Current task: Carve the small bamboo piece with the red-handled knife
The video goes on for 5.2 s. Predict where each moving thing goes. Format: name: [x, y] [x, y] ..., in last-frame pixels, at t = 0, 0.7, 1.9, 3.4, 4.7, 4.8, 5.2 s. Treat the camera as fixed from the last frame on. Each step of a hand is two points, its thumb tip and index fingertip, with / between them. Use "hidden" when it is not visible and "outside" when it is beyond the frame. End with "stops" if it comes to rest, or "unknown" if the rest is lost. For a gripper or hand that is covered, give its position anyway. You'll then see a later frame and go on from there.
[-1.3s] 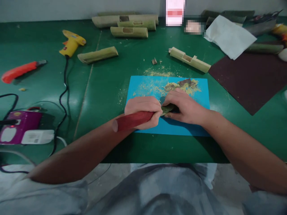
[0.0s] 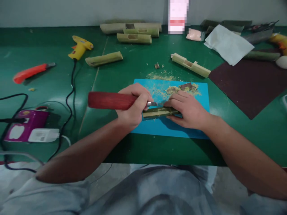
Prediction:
red-handled carving knife: [120, 102] [134, 98] [147, 107] [146, 107] [145, 108] [145, 107] [146, 110]
small dark green bamboo piece: [161, 112] [163, 105] [169, 108] stops
left hand: [149, 91]/[149, 104] [158, 90]/[155, 99] [168, 108]/[166, 108] [169, 107]/[167, 110] [169, 109]/[165, 108] [169, 110]/[165, 108] [168, 109]/[165, 111]
right hand: [166, 115]/[163, 109] [167, 110]/[169, 106] [166, 112]/[166, 107] [163, 112]/[167, 109] stops

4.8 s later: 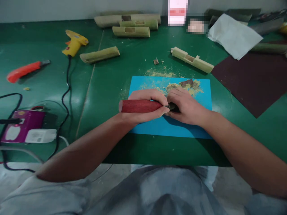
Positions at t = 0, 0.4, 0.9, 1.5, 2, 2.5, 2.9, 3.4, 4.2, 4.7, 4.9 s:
red-handled carving knife: [143, 106] [144, 109] [134, 110] [140, 108] [134, 109] [144, 107] [137, 111] [143, 106] [143, 104] [133, 107] [138, 104]
small dark green bamboo piece: [170, 107] [170, 108] [164, 108] [167, 108] [165, 108] [171, 108] [166, 108] [170, 108] [169, 108] [163, 109] [165, 109]
left hand: [169, 109]/[165, 107] [169, 108]/[165, 111] [165, 107]/[155, 110] [165, 105]/[162, 110] [161, 105]/[159, 110] [170, 108]/[166, 109] [164, 106]/[157, 111] [169, 105]/[165, 109] [169, 104]/[165, 107] [160, 104]/[154, 109] [164, 102]/[160, 107]

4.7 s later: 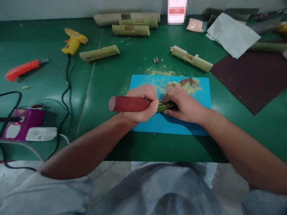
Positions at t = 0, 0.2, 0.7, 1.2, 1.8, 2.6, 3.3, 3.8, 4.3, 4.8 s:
red-handled carving knife: [134, 105] [138, 102] [137, 102] [137, 101] [144, 108] [137, 107] [143, 108] [144, 107] [136, 106] [141, 105]
left hand: [160, 101]/[154, 106] [164, 99]/[160, 104] [165, 102]/[157, 107] [162, 99]/[160, 104] [170, 116]/[166, 110] [161, 103]/[161, 108] [166, 105]/[166, 108] [166, 104]/[163, 110] [160, 101]/[159, 107] [163, 102]/[162, 108]

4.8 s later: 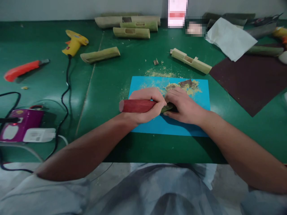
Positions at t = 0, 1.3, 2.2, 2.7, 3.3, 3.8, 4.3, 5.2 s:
red-handled carving knife: [142, 106] hidden [142, 104] [137, 109] [141, 106] [139, 106] [137, 105] [130, 104]

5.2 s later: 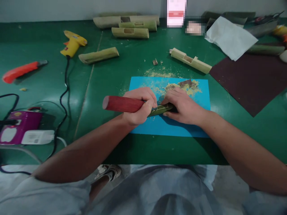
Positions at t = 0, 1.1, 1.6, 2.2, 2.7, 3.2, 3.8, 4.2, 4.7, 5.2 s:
red-handled carving knife: [128, 105] [129, 110] [129, 111] [136, 112] [129, 110] [141, 112] [140, 114] [136, 109] [143, 110] [136, 110]
small dark green bamboo piece: [161, 109] [162, 109] [162, 110] [165, 109] [162, 109] [167, 108] [167, 108] [165, 109] [170, 108] [165, 109]
left hand: [155, 100]/[153, 109] [156, 104]/[155, 110] [157, 105]/[157, 111] [161, 104]/[161, 110] [155, 105]/[154, 111] [166, 109]/[166, 112] [166, 108]/[161, 114] [162, 103]/[161, 109] [170, 109]/[167, 112] [163, 105]/[161, 110]

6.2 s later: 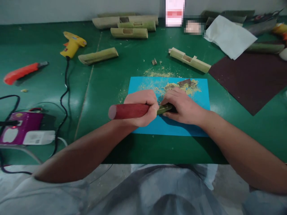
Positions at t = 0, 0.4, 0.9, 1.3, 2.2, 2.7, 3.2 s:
red-handled carving knife: [133, 111] [140, 109] [131, 107] [132, 106] [126, 106] [127, 105] [126, 108]
left hand: [159, 105]/[154, 111] [164, 105]/[163, 111] [156, 102]/[154, 109] [158, 101]/[156, 108] [154, 100]/[152, 108] stops

